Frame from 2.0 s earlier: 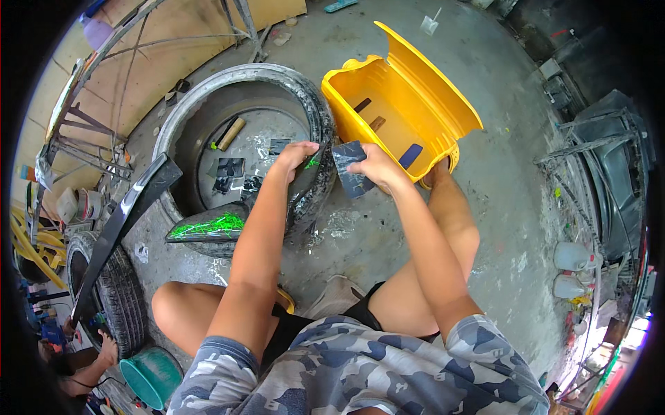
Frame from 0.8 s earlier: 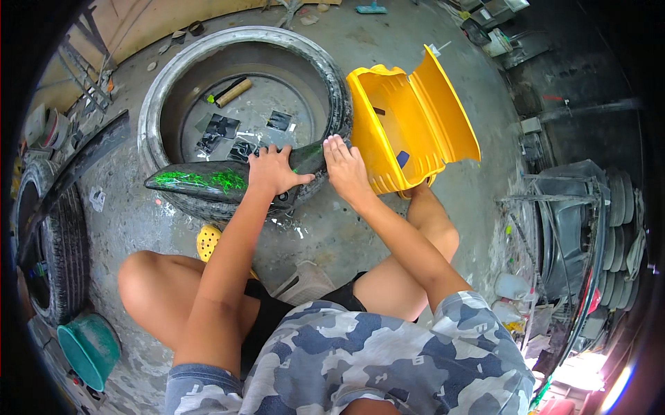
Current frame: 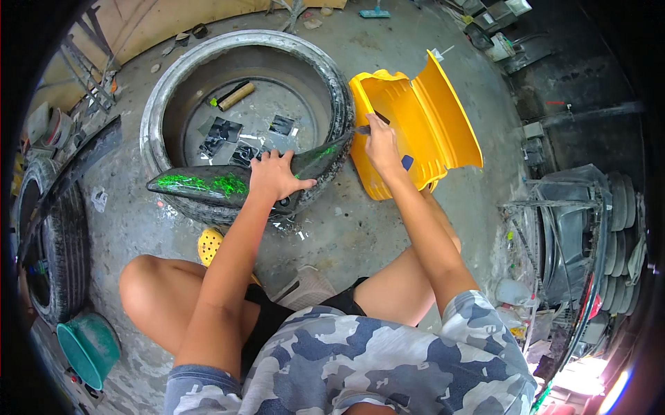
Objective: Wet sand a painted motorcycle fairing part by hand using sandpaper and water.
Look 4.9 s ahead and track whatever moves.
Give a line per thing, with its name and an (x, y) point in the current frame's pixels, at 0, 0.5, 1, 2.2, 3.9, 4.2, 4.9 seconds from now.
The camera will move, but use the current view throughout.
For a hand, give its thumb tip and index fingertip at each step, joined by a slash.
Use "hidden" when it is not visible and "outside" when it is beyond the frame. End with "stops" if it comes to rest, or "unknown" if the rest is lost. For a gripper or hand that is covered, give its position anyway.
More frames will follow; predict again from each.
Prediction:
dark gray sandpaper sheet: (363, 130) hidden hidden hidden hidden hidden (333, 158)
right hand: (369, 133)/(364, 118) (329, 161)/(331, 141) (336, 153)/(342, 135) (333, 158)/(340, 139) (327, 157)/(333, 140) (319, 159)/(323, 148) (340, 161)/(327, 152)

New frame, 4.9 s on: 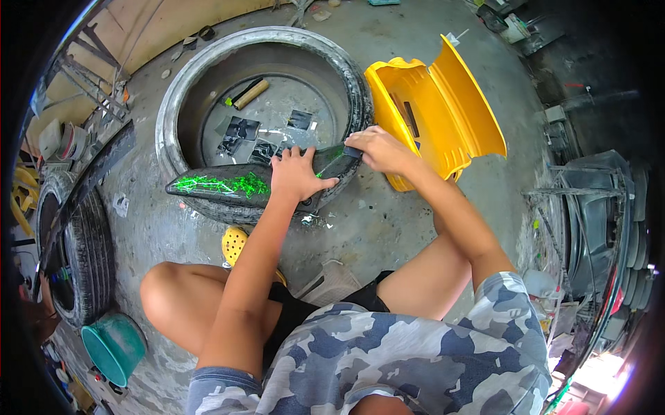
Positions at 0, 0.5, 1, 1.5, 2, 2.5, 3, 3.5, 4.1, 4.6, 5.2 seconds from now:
dark gray sandpaper sheet: (353, 151) (350, 153) (398, 141) (361, 149) (359, 147) (371, 141) (387, 145) hidden hidden hidden hidden
left hand: (335, 184)/(310, 149) (333, 184)/(308, 150) (331, 177)/(309, 146) (359, 149)/(353, 143) (351, 132)/(339, 123) (362, 140)/(362, 141) (329, 164)/(308, 135) (326, 184)/(310, 150) (328, 179)/(309, 149) stops
right hand: (361, 154)/(347, 146) (365, 158)/(346, 143) (398, 140)/(395, 123) (369, 155)/(360, 135) (372, 153)/(370, 142) (388, 143)/(386, 135) (390, 143)/(389, 137) (346, 155)/(341, 140) (327, 176)/(327, 158) (347, 153)/(350, 135) (353, 151)/(353, 132)

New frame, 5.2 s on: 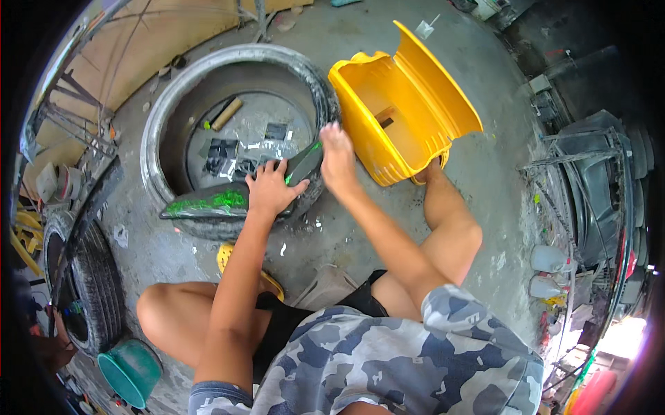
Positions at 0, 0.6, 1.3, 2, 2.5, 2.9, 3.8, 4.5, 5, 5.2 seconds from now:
black and green motorcycle fairing: (265, 193) (270, 184) (272, 179) (258, 192) (252, 186) (248, 166) (261, 161) stops
left hand: (306, 185)/(282, 160) (302, 173)/(283, 174) (297, 168)/(282, 172) (266, 208)/(272, 162) (257, 196)/(261, 167) (250, 178)/(253, 156) (265, 174)/(265, 153) stops
right hand: (325, 155)/(322, 136) (333, 143)/(327, 124) (325, 147)/(325, 128) (324, 139)/(321, 120) (302, 166)/(303, 147) (297, 160)/(299, 135) (294, 170)/(289, 143) (319, 150)/(311, 123) (310, 160)/(309, 134) (311, 158)/(310, 134)

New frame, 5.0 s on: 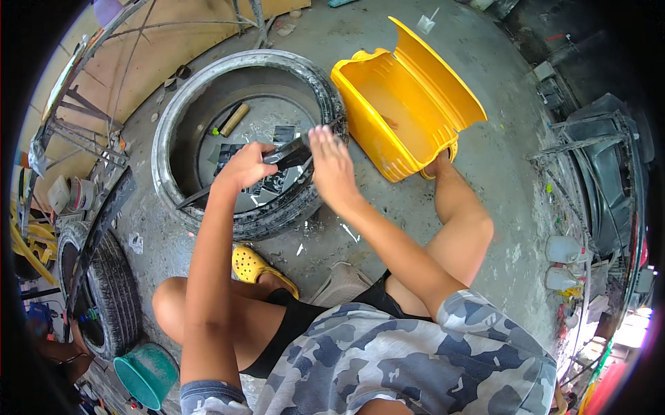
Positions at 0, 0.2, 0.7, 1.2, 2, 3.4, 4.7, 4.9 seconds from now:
black and green motorcycle fairing: (270, 160) (273, 161) (277, 158) (276, 158) (280, 160) (291, 169) (313, 174) (316, 174)
left hand: (274, 171)/(273, 152) (276, 173)/(276, 155) (279, 168)/(279, 148) (281, 170)/(280, 149) (281, 173)/(282, 152) (306, 118)/(297, 128) (316, 135)/(312, 122) (317, 137)/(313, 124)
right hand: (322, 157)/(319, 132) (323, 155)/(321, 132) (322, 146)/(323, 124) (317, 164)/(307, 137) (330, 151)/(323, 128) (340, 140)/(339, 123) (337, 156)/(335, 139) (337, 151)/(335, 136)

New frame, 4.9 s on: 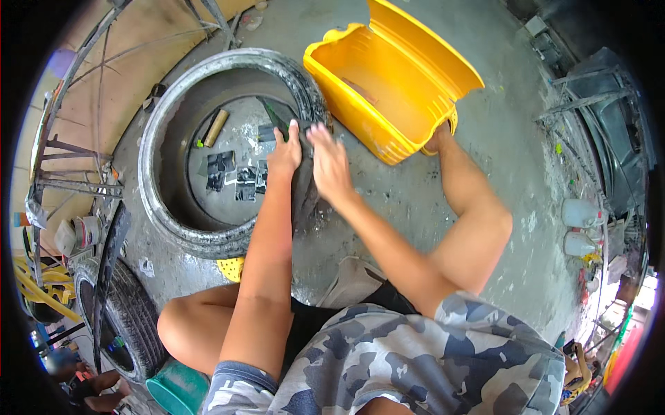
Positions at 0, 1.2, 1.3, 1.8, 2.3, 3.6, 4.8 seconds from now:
black and green motorcycle fairing: (302, 171) (300, 171) (307, 168) (300, 160) (305, 159) (316, 159) (316, 153)
left hand: (295, 133)/(289, 119) (293, 126)/(278, 124) (298, 124)/(282, 124) (281, 130)/(268, 129) (287, 128)/(270, 127) (301, 124)/(291, 150) (294, 126)/(290, 148)
right hand: (316, 147)/(311, 130) (314, 160)/(312, 139) (322, 140)/(321, 123) (314, 160)/(312, 139) (316, 164)/(312, 144) (344, 179)/(326, 169) (350, 178)/(332, 162)

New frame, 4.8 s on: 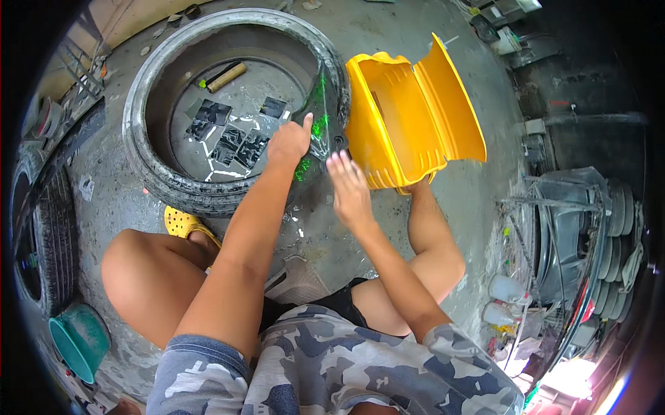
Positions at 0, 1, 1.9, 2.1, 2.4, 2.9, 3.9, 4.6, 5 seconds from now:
dark gray sandpaper sheet: hidden hidden hidden hidden hidden hidden (353, 180) (353, 155) (319, 143)
right hand: (341, 184)/(334, 163) (348, 149)/(345, 137) (329, 170)/(322, 154) (334, 140)/(325, 123) (334, 149)/(323, 132) (319, 171)/(313, 150) (361, 182)/(354, 171) (346, 152)/(349, 146) (322, 167)/(320, 145)

